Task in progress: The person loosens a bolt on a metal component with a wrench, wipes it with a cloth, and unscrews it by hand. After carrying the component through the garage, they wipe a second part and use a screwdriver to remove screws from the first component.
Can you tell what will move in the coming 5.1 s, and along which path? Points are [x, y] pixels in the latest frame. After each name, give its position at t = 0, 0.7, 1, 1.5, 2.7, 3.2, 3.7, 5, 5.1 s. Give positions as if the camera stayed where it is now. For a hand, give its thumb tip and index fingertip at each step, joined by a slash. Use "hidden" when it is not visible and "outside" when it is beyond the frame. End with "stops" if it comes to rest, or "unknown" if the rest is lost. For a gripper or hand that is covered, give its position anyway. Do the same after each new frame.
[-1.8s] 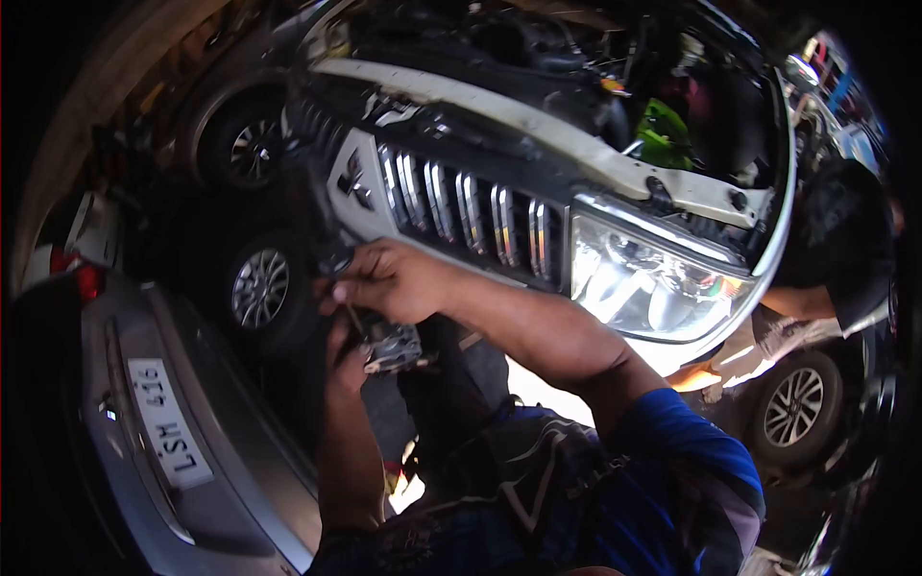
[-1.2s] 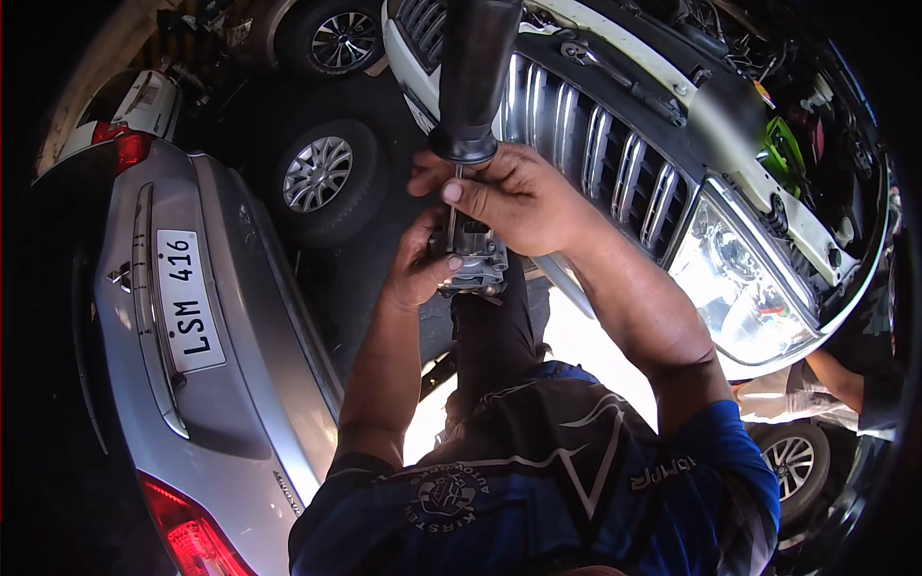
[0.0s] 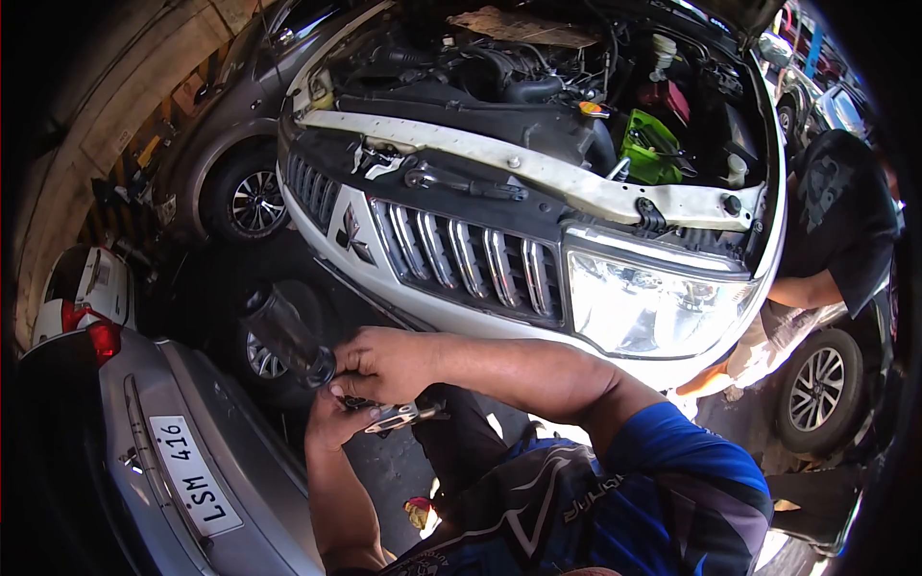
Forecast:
black-handled screwdriver: [303, 354] [320, 288] [297, 320] [287, 324] [296, 341] [284, 407] [290, 358] [275, 347] [262, 343]
metal valve component with black connector: [386, 413] [365, 416] [365, 422] [368, 417] [378, 419] [379, 425] [393, 424] [365, 420] [359, 413]
left hand: [378, 414]/[365, 363] [370, 438]/[353, 379] [370, 445]/[348, 384] [370, 438]/[347, 381] [387, 440]/[367, 389] [392, 453]/[383, 404] [408, 444]/[393, 397] [365, 436]/[348, 393] [362, 427]/[344, 386]
right hand: [337, 395]/[338, 388] [342, 343]/[339, 339] [332, 368]/[333, 370] [333, 367]/[332, 360] [339, 380]/[338, 367] [337, 401]/[337, 396] [352, 372]/[347, 371] [328, 383]/[323, 377] [324, 379]/[319, 369]

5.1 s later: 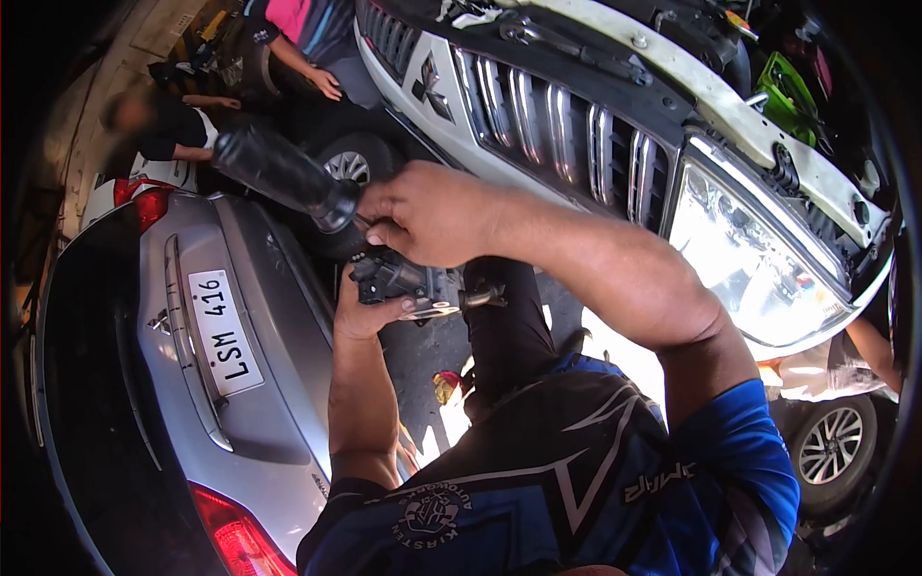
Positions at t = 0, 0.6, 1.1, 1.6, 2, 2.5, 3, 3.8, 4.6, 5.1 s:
black-handled screwdriver: [310, 193] [366, 176] [371, 181] [325, 192] [363, 185] [363, 180] [343, 155] [360, 167] [394, 143] [398, 137]
metal valve component with black connector: [411, 284] [434, 277] [422, 285] [412, 291] [435, 287] [428, 269] [427, 253] [439, 257] [456, 248] [452, 241]
left hand: [410, 300]/[401, 251] [436, 299]/[433, 234] unknown
right hand: [375, 239]/[373, 228] [407, 225]/[382, 127] [313, 170]/[314, 99] [294, 194]/[263, 138] [325, 170]/[294, 105] [303, 142]/[283, 66] [302, 148]/[279, 77] [356, 220]/[346, 171] [413, 199]/[421, 194] [413, 200]/[423, 191]

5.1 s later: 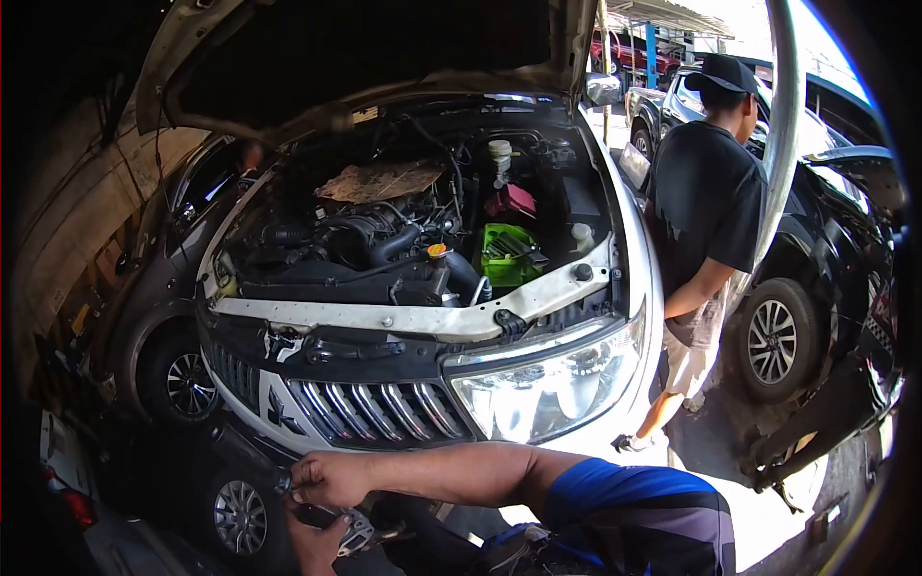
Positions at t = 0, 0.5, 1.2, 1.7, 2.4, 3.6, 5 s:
black-handled screwdriver: [267, 468] [269, 462] [303, 503] [318, 492] [321, 475] [286, 453] [289, 574]
metal valve component with black connector: [340, 526] [342, 522] [349, 550] [387, 547] [393, 540] [349, 522] [389, 560]
left hand: [345, 522]/[297, 486] [345, 520]/[301, 481] [363, 547]/[317, 523] [408, 560]/[363, 539] [407, 556]/[369, 535] [366, 514]/[300, 481] [399, 565]/[360, 547]
right hand: [298, 508]/[300, 500] [298, 496]/[304, 492] [326, 537]/[330, 534] [325, 504]/[304, 497] [340, 524]/[334, 516] [322, 493]/[298, 465] [295, 565]/[244, 539]

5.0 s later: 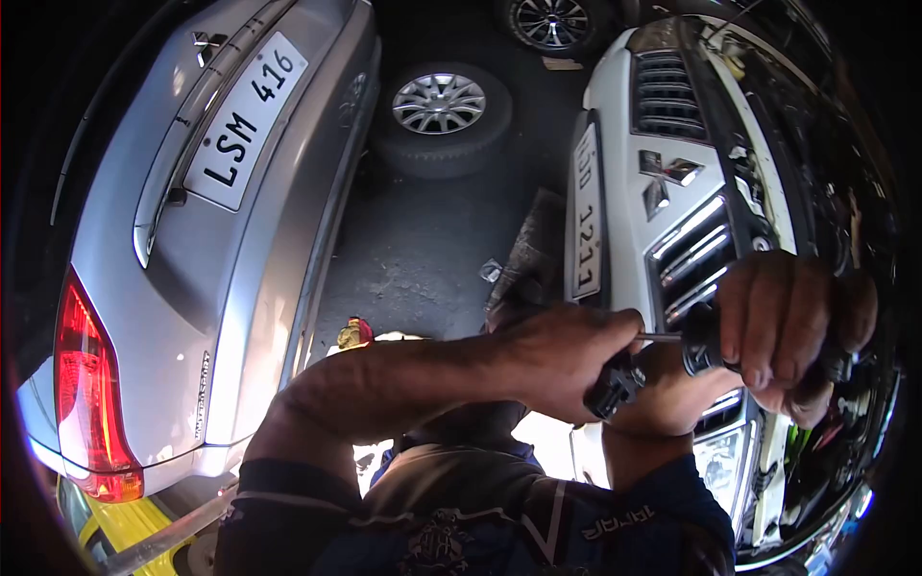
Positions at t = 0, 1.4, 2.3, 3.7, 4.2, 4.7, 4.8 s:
black-handled screwdriver: [706, 338] [772, 265] hidden [812, 157] [786, 172] [805, 177] [797, 202]
metal valve component with black connector: [614, 386] [591, 292] [578, 299] [602, 298] [609, 303] [616, 303] [617, 322]
left hand: [605, 399]/[624, 340] [576, 314]/[612, 244] [575, 287]/[607, 223] [601, 316]/[622, 239] [597, 326]/[630, 266] [613, 326]/[642, 280] [624, 342]/[647, 291]
right hand: [788, 418]/[853, 346] [817, 184]/[828, 158] [744, 207]/[743, 141] [817, 187]/[826, 129] [769, 214]/[814, 142] [777, 160]/[827, 129] [772, 189]/[813, 157]

